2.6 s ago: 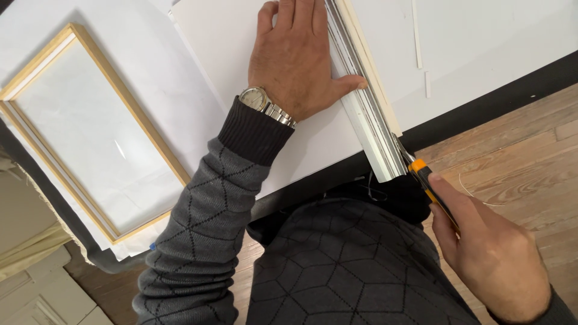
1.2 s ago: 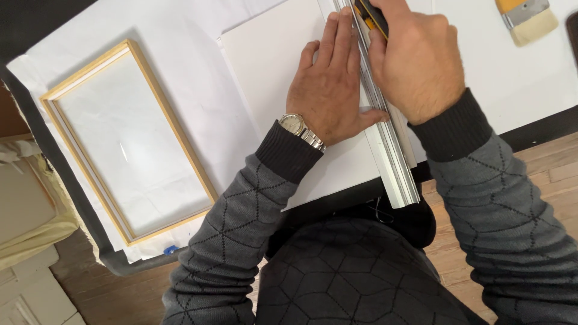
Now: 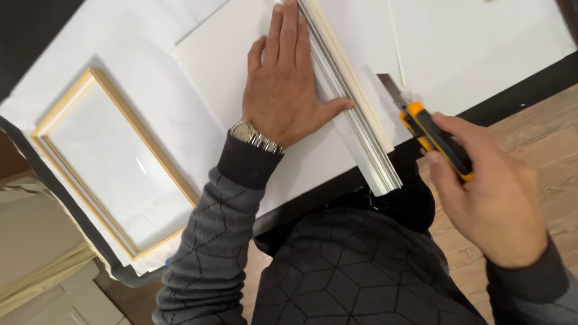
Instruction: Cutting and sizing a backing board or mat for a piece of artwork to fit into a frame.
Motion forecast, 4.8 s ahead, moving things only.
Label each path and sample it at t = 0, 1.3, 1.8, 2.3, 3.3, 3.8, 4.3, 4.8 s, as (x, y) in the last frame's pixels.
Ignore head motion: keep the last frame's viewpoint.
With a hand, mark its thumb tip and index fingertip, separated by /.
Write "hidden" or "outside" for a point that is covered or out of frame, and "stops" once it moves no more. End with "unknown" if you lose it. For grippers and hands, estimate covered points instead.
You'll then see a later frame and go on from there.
yellow and black utility knife: (431, 133) (395, 118) outside outside (424, 185) (428, 198) (430, 172) (420, 171)
right hand: (433, 154)/(444, 115) (402, 141)/(404, 104) (348, 23)/outside (311, 4)/outside (436, 212)/(432, 176) (441, 225)/(440, 189) (437, 193)/(443, 159) (426, 196)/(428, 159)

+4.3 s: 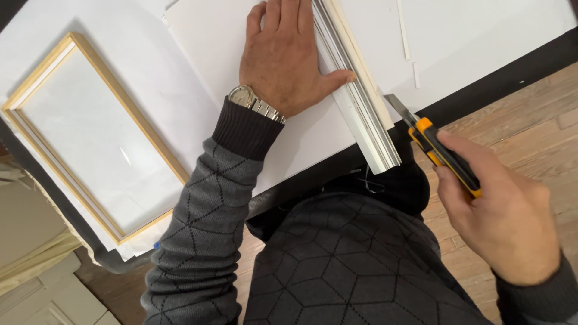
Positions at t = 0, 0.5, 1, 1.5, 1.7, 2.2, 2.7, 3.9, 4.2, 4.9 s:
yellow and black utility knife: (437, 149) (425, 150) (404, 32) outside outside (425, 172) (438, 162) (418, 163) (418, 164) (422, 172)
right hand: (443, 171)/(452, 136) (431, 175)/(434, 137) (409, 63)/(419, 19) outside outside (434, 198)/(436, 159) (447, 185)/(454, 149) (429, 194)/(427, 157) (432, 199)/(427, 159) (430, 202)/(427, 164)

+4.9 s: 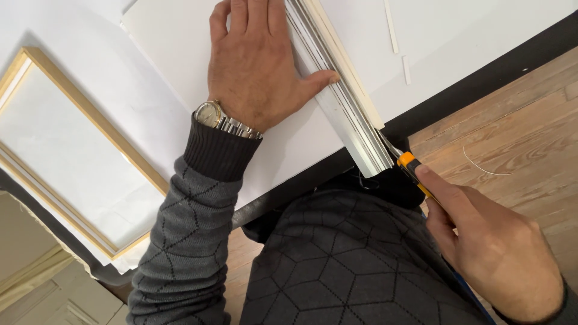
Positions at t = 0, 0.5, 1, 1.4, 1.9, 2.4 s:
yellow and black utility knife: (417, 175) (424, 178) (360, 15) outside (384, 131) (416, 173)
right hand: (428, 207)/(423, 167) (433, 206)/(439, 170) (369, 51)/outside outside (400, 162)/(394, 116) (433, 214)/(427, 172)

